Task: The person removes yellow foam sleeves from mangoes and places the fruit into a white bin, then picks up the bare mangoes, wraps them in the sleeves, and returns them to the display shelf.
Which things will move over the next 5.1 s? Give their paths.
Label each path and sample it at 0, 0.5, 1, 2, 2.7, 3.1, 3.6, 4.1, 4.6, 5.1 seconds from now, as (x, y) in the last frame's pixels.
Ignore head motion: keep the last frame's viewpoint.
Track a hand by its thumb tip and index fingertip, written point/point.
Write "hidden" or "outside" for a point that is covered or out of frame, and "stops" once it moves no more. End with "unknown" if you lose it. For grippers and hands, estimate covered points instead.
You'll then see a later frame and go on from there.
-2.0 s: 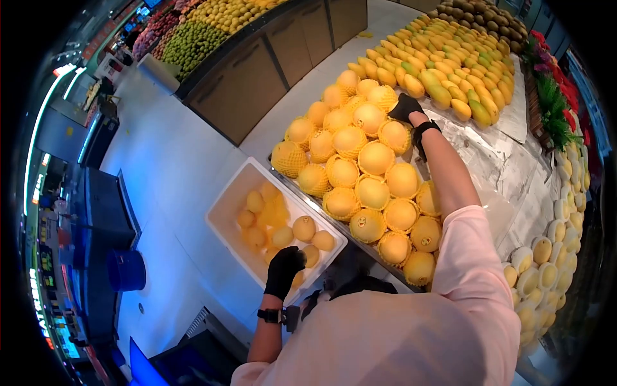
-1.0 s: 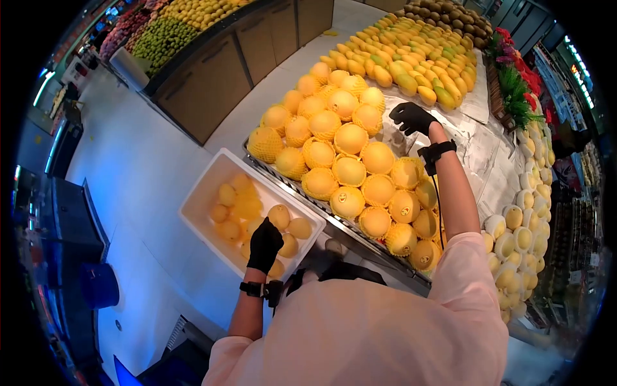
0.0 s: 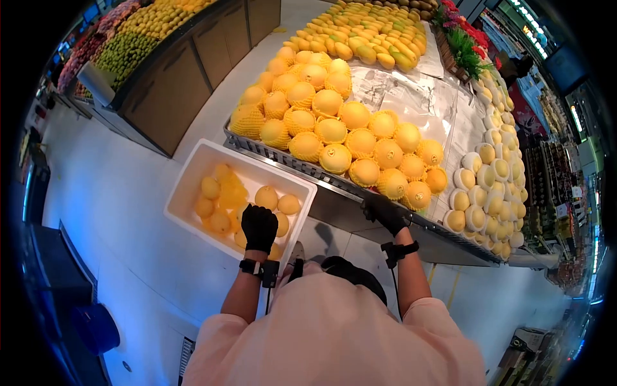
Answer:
pale yellow round fruit: (247, 213) (247, 213) (247, 213) (247, 213) (247, 213) (247, 213) (254, 215) (246, 210) (230, 193) (219, 193)
left hand: (268, 211)/(268, 223) (264, 235)/(268, 244) (260, 265)/(258, 272) (207, 205)/(206, 209) (202, 203)/(204, 201) (233, 206)/(235, 205) (260, 220)/(250, 210) (253, 212)/(252, 209) (225, 196)/(240, 184) (224, 213)/(224, 182)
right hand: (367, 199)/(366, 209) (373, 251)/(370, 259) (366, 270)/(361, 271) (292, 259)/(293, 257) (278, 242)/(275, 243) (280, 245)/(277, 246) (292, 255)/(289, 254) (295, 246)/(292, 247) (258, 223)/(257, 218) (212, 201)/(237, 186)

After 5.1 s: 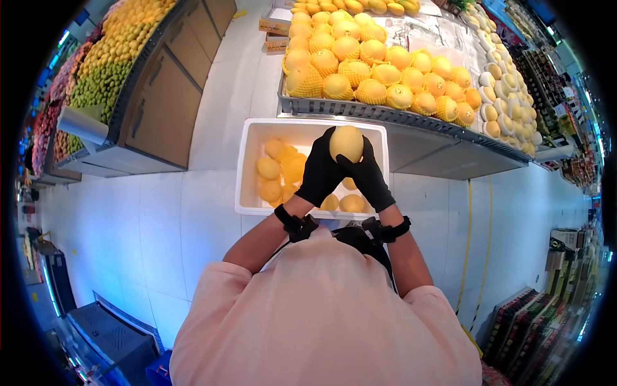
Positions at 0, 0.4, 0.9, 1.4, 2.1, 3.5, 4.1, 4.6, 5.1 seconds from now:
pale yellow round fruit: (346, 145) (369, 153) (355, 152) (344, 170) (388, 170) (358, 153) (354, 151) (356, 152) (360, 157)
yellow foam net sleeve: (293, 168) (293, 168) (293, 168) (293, 168) (297, 166) (321, 151) (338, 169) (346, 142) (337, 163)
left hand: (359, 162)/(348, 132) (320, 157)/(322, 146) (322, 155)/(334, 148) (350, 192)/(339, 154) (302, 178)/(295, 183) (312, 150)/(309, 142) (341, 168)/(339, 154) (343, 165)/(353, 146) (337, 154)/(339, 138)
right hand: (338, 156)/(355, 134) (349, 176)/(362, 147) (343, 175)/(360, 142) (345, 192)/(354, 149) (387, 171)/(379, 167) (374, 151)/(354, 147) (359, 162)/(350, 149) (351, 162)/(353, 151) (373, 160)/(358, 150)

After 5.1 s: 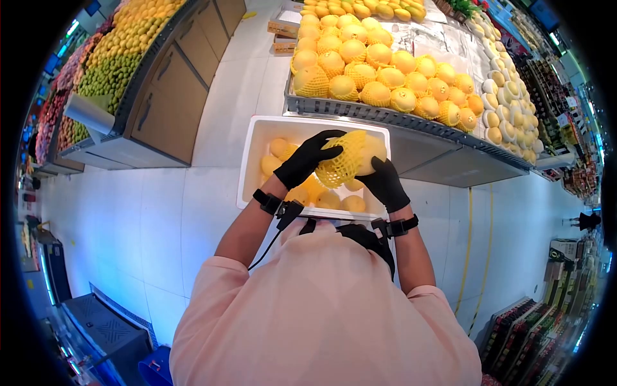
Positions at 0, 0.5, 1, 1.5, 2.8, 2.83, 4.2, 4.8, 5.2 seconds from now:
pale yellow round fruit: (363, 153) (360, 158) (337, 137) (331, 135) (367, 134) (368, 133) (477, 212) (468, 156) (449, 113)
yellow foam net sleeve: (340, 161) (343, 165) (328, 158) (327, 156) (357, 135) (357, 135) (469, 215) (458, 159) (437, 118)
left hand: (341, 149)/(343, 135) (346, 160)/(351, 138) (309, 135)/(329, 132) (306, 137)/(329, 135) (341, 147)/(335, 131) (341, 147)/(336, 130) (477, 202)/(472, 206) (462, 149)/(456, 147) (436, 112)/(432, 113)
right hand: (375, 157)/(361, 147) (367, 166)/(361, 150) (355, 165)/(361, 147) (349, 166)/(354, 156) (381, 128)/(372, 121) (380, 130)/(373, 122) (474, 221)/(481, 198) (468, 170)/(472, 141) (453, 128)/(451, 96)

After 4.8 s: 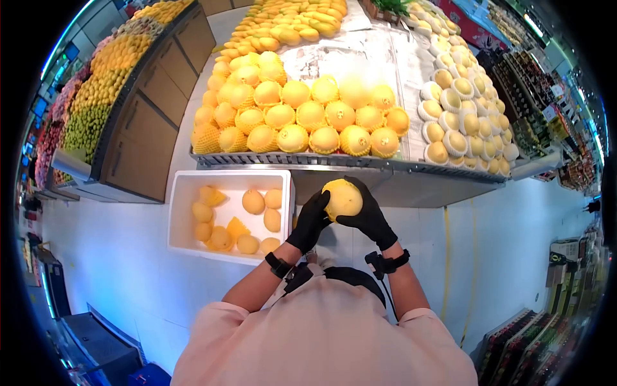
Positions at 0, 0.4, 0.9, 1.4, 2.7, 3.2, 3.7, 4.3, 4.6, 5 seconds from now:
pale yellow round fruit: (342, 199) (307, 155) (309, 78) (301, 59) (296, 72) (298, 72) (302, 77) stops
yellow foam net sleeve: (330, 205) (296, 163) (299, 84) (302, 67) (300, 80) (300, 79) (299, 79) (307, 81) stops
left hand: (326, 194)/(332, 189) (284, 157)/(294, 155) (294, 99)/(295, 95) (295, 97)/(295, 96) (274, 116)/(278, 113) (269, 125)/(271, 121) (266, 128)/(269, 124) (262, 130)/(268, 126) (253, 146)/(257, 154) (218, 175)/(226, 186)
right hand: (338, 219)/(348, 179) (300, 173)/(303, 131) (312, 84)/(304, 61) (305, 62)/(294, 48) (301, 75)/(284, 60) (309, 75)/(289, 61) (308, 81)/(295, 70) (314, 73)/(296, 63) (310, 60)/(309, 58) (314, 62)/(323, 69)

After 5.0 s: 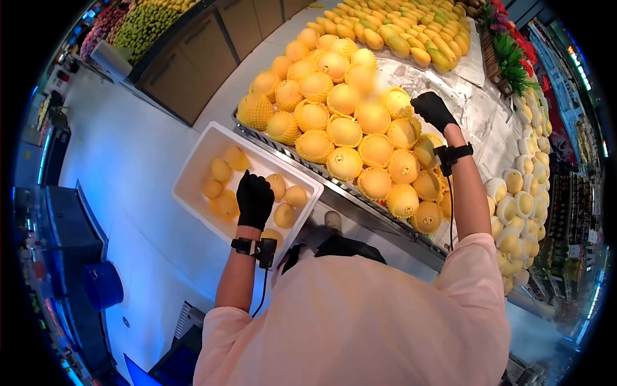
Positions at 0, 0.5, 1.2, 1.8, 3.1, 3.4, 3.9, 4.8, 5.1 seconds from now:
orange-yellow oval fruit: (233, 156) (233, 156) (233, 156) (233, 156) (233, 154) (235, 155) (236, 155) (235, 160) (228, 171)
yellow foam net sleeve: (241, 163) (241, 163) (241, 163) (241, 163) (243, 162) (246, 164) (247, 164) (246, 170) (244, 184)
left hand: (249, 172)/(253, 188) (225, 203)/(226, 213) (224, 227)/(227, 244) (225, 237)/(224, 240) (237, 164)/(231, 146) (244, 161)/(233, 145) (242, 161)/(234, 145) (239, 167)/(235, 148) (226, 183)/(228, 158)
right hand: (414, 102)/(419, 114) (404, 177)/(400, 185) (380, 285)/(378, 284) (355, 292)/(352, 288) (263, 248)/(263, 244) (268, 254)/(268, 250) (272, 258)/(273, 253) (256, 246)/(258, 243) (241, 214)/(246, 211)

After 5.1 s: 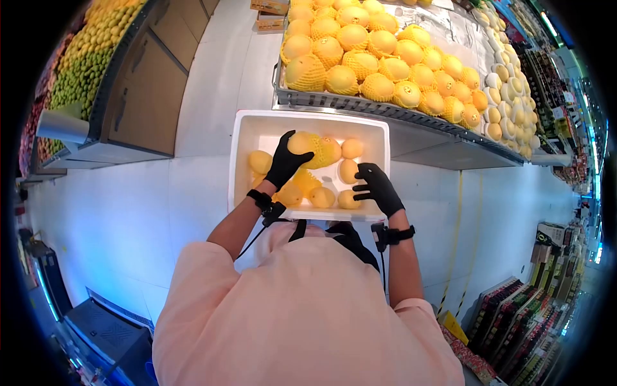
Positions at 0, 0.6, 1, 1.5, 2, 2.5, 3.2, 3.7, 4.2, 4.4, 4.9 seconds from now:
orange-yellow oval fruit: (303, 146) (309, 147) (333, 155) (358, 152) (347, 151) (362, 157) (376, 153) (365, 173) (349, 186) (341, 186) (340, 174)
yellow foam net sleeve: (324, 152) (337, 158) (344, 178) (337, 169) (327, 160) (334, 152) (324, 147) (324, 152) (330, 177) (329, 178) (320, 164)
left hand: (312, 156)/(294, 133) (321, 169)/(299, 130) (341, 178)/(326, 135) (313, 140)/(311, 123) (320, 156)/(338, 136) (335, 163)/(329, 128) (305, 145)/(321, 136) (311, 152)/(320, 139) (327, 186)/(335, 156) (331, 179)/(336, 157) (322, 174)/(326, 145)
right hand: (364, 170)/(359, 169) (354, 165)/(353, 158) (343, 162)/(345, 145) (360, 163)/(360, 143) (359, 162)/(366, 133) (352, 177)/(374, 140) (354, 176)/(376, 147) (371, 182)/(371, 149) (344, 200)/(356, 151) (339, 205)/(350, 152) (350, 187)/(358, 148)

